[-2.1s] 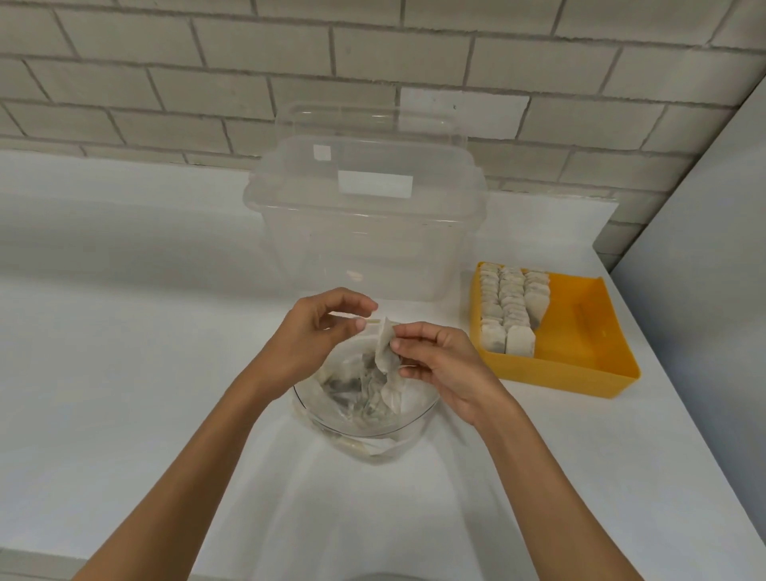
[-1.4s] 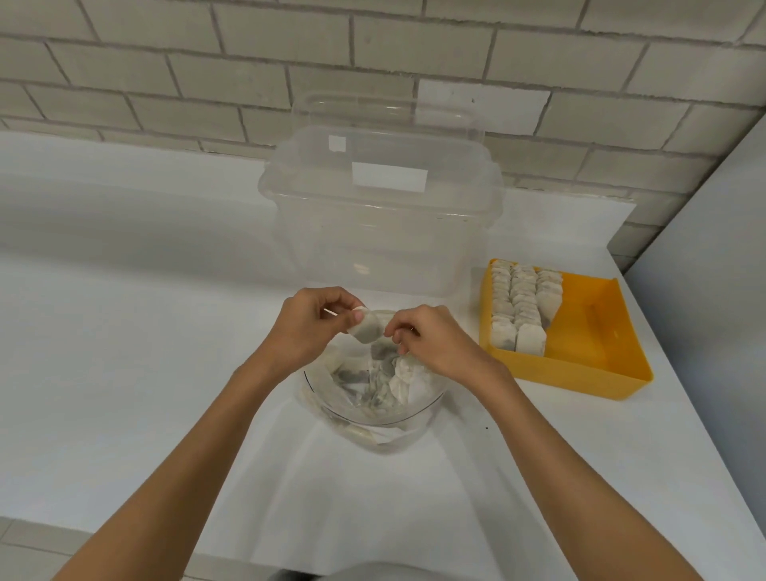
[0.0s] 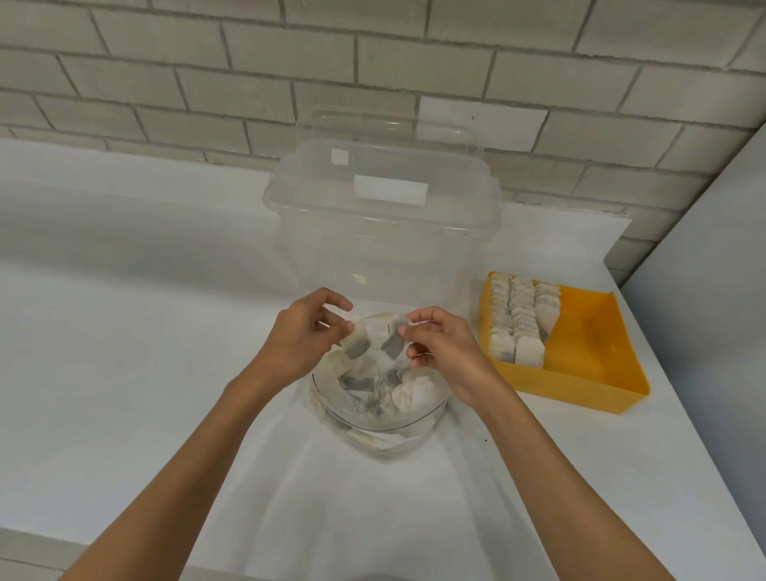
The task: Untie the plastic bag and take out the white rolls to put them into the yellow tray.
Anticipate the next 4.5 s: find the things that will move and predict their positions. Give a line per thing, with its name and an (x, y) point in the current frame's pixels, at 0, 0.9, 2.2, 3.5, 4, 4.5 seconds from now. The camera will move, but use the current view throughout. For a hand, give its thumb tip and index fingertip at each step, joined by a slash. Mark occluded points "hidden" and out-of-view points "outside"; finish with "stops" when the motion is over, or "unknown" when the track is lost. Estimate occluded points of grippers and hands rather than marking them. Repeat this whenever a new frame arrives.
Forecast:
white tea-bag roll: (356, 341) (380, 323) (482, 303) (547, 331) (545, 334) (550, 330)
white tea-bag roll: (395, 339) (400, 308) (547, 323) hidden hidden hidden
left hand: (349, 323)/(350, 312) (397, 307)/(395, 307) (486, 286)/(497, 288) (544, 314)/(553, 317) (542, 311)/(555, 310) (555, 299)/(565, 292)
right hand: (399, 331)/(403, 323) (407, 298)/(405, 283) (560, 320)/(557, 318) (576, 341)/(571, 323) (576, 341)/(570, 324) (581, 322)/(578, 306)

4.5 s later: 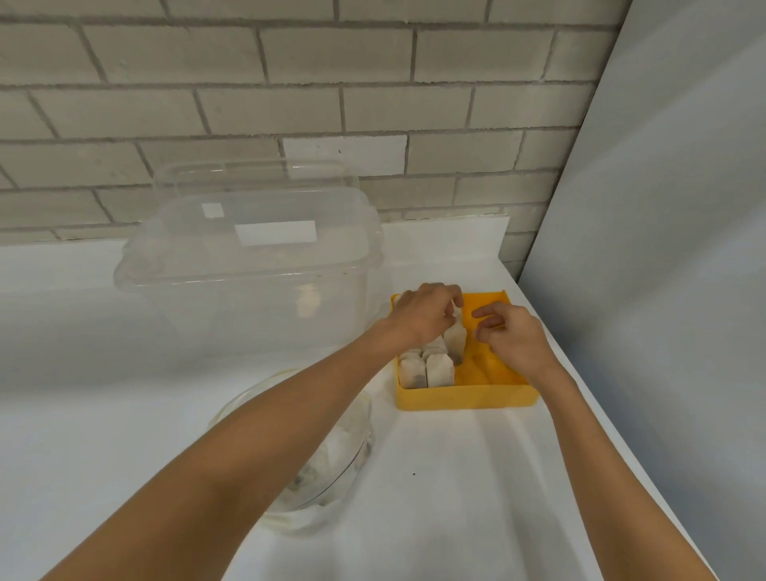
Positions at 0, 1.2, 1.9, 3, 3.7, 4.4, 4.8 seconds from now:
white tea-bag roll: hidden hidden hidden hidden (292, 413) (254, 417) (272, 381)
white tea-bag roll: hidden hidden hidden hidden hidden (299, 451) (309, 394)
left hand: (450, 313)/(459, 303) (315, 482)/(302, 406) (317, 486)/(288, 412) (280, 451)/(288, 411) (280, 392)/(286, 386) (250, 394)/(257, 395) (273, 357)/(278, 358)
right hand: (476, 329)/(472, 314) (352, 463)/(322, 403) (357, 456)/(336, 394) (301, 446)/(312, 418) (302, 398)/(293, 390) (290, 427)/(289, 432) (318, 378)/(314, 381)

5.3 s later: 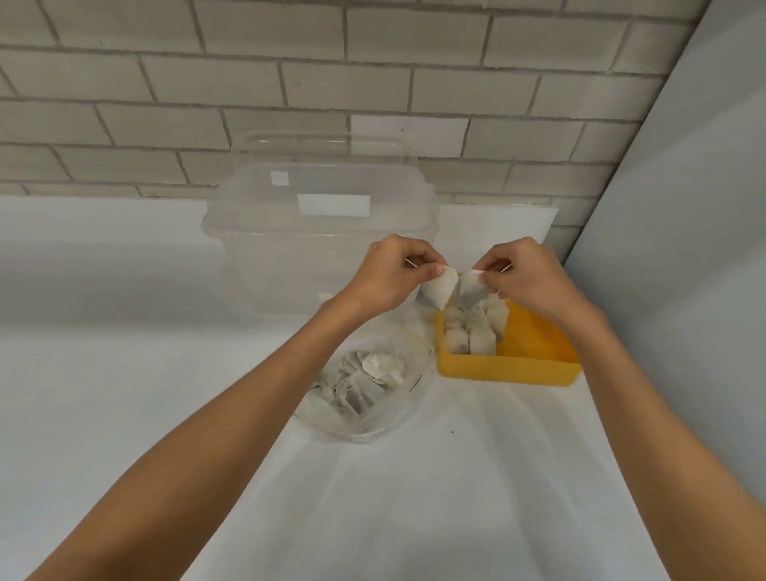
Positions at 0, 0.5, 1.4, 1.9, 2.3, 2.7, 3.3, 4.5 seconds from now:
white tea-bag roll: (437, 289) (469, 289) (506, 292) (510, 332) (503, 333) (502, 333) hidden (500, 331)
white tea-bag roll: (472, 290) (509, 319) (501, 329) hidden hidden hidden hidden hidden
left hand: (440, 267)/(444, 268) (475, 269)/(477, 270) (502, 272)/(506, 273) (508, 314)/(512, 317) (494, 305)/(500, 310) (489, 306)/(494, 305) (426, 319)/(432, 316) (346, 337)/(342, 331)
right hand: (488, 274)/(475, 274) (524, 308)/(513, 306) (537, 311)/(527, 299) (546, 314)/(533, 303) (537, 325)/(524, 314) (533, 327)/(521, 316) (454, 311)/(442, 303) (363, 361)/(361, 358)

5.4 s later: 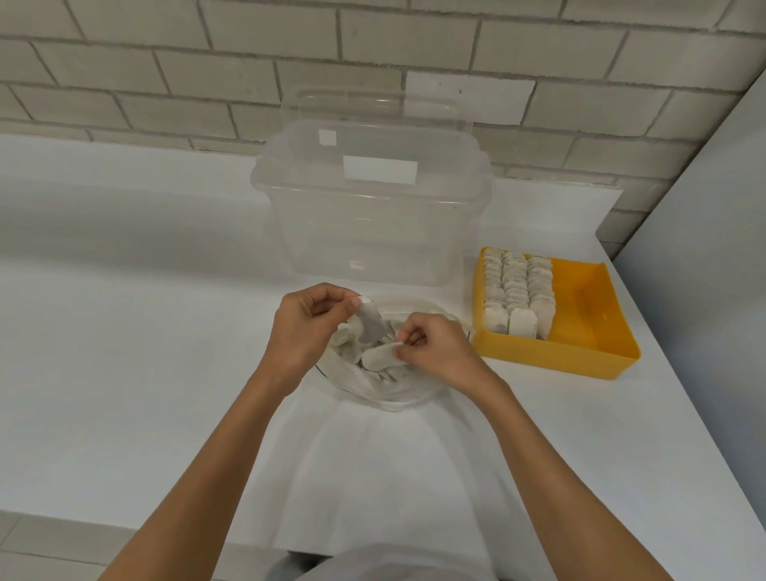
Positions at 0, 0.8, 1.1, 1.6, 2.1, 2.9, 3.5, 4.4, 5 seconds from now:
white tea-bag roll: (370, 320) (401, 307) (398, 299) (473, 272) (492, 280) (565, 284) (554, 324) (545, 325) (545, 325)
white tea-bag roll: (382, 357) (420, 284) (418, 273) (535, 263) (552, 315) (554, 320) hidden hidden hidden
left hand: (359, 297)/(360, 300) (407, 291)/(405, 280) (411, 271)/(406, 271) (476, 254)/(476, 250) (489, 268)/(490, 255) (556, 267)/(557, 264) (548, 308)/(551, 306) (529, 272)/(534, 267) (489, 282)/(495, 278)
right hand: (397, 351)/(397, 345) (431, 313)/(410, 304) (444, 263)/(430, 272) (541, 263)/(535, 267) (558, 327)/(564, 327) (590, 304)/(580, 294) (581, 329)/(562, 322) (560, 320)/(560, 319) (548, 290)/(536, 286)

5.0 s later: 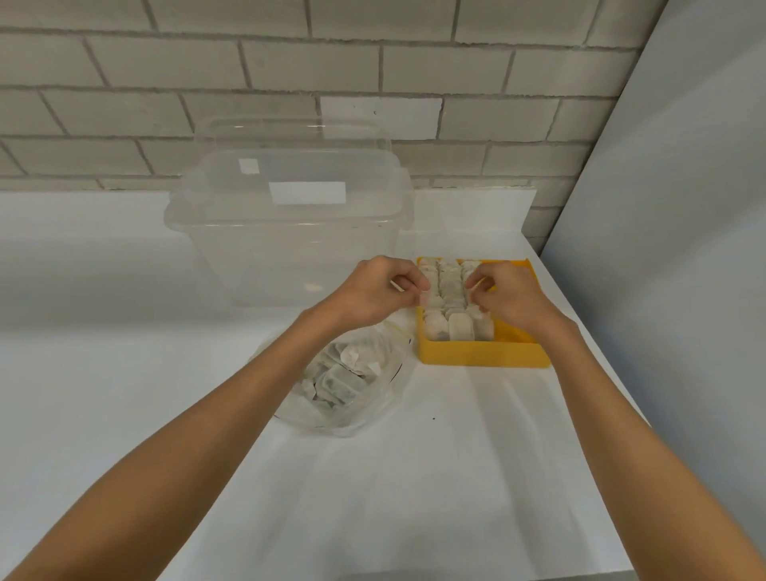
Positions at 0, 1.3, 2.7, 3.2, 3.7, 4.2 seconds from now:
white tea-bag roll: hidden (345, 384) (307, 357) (313, 344) (336, 323) (367, 296)
white tea-bag roll: hidden hidden (341, 385) (352, 317) (351, 291) (386, 276)
left hand: (419, 296)/(425, 291) (323, 365)/(327, 367) (307, 331)/(313, 329) (304, 321)/(306, 316) (346, 294)/(345, 293) (372, 272)/(375, 263)
right hand: (478, 294)/(467, 291) (378, 340)/(363, 336) (340, 372)/(335, 368) (368, 308)/(363, 302) (353, 321)/(357, 316) (393, 255)/(390, 250)

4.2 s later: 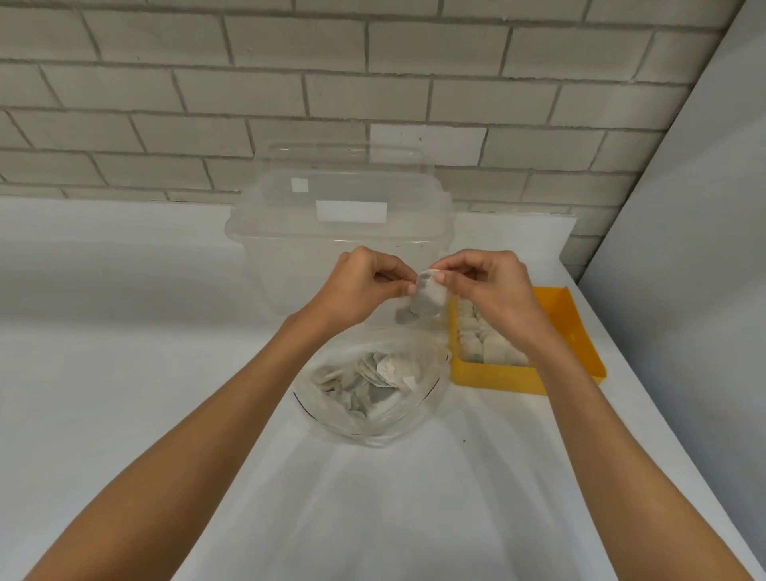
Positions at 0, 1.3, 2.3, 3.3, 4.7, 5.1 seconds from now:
white tea-bag roll: (408, 311) (506, 314) hidden (514, 333) stops
white tea-bag roll: (429, 294) (530, 356) (536, 350) (522, 355) stops
white tea-bag roll: hidden hidden hidden hidden (386, 371) (371, 350)
left hand: (415, 289)/(417, 281) (510, 298)/(510, 297) (519, 338)/(519, 339) (496, 318)/(502, 320) (374, 362)/(375, 360) (364, 338)/(365, 349)
right hand: (436, 274)/(433, 269) (536, 317)/(520, 307) (542, 350)/(554, 358) (536, 341)/(528, 326) (407, 356)/(392, 351) (386, 346)/(384, 339)

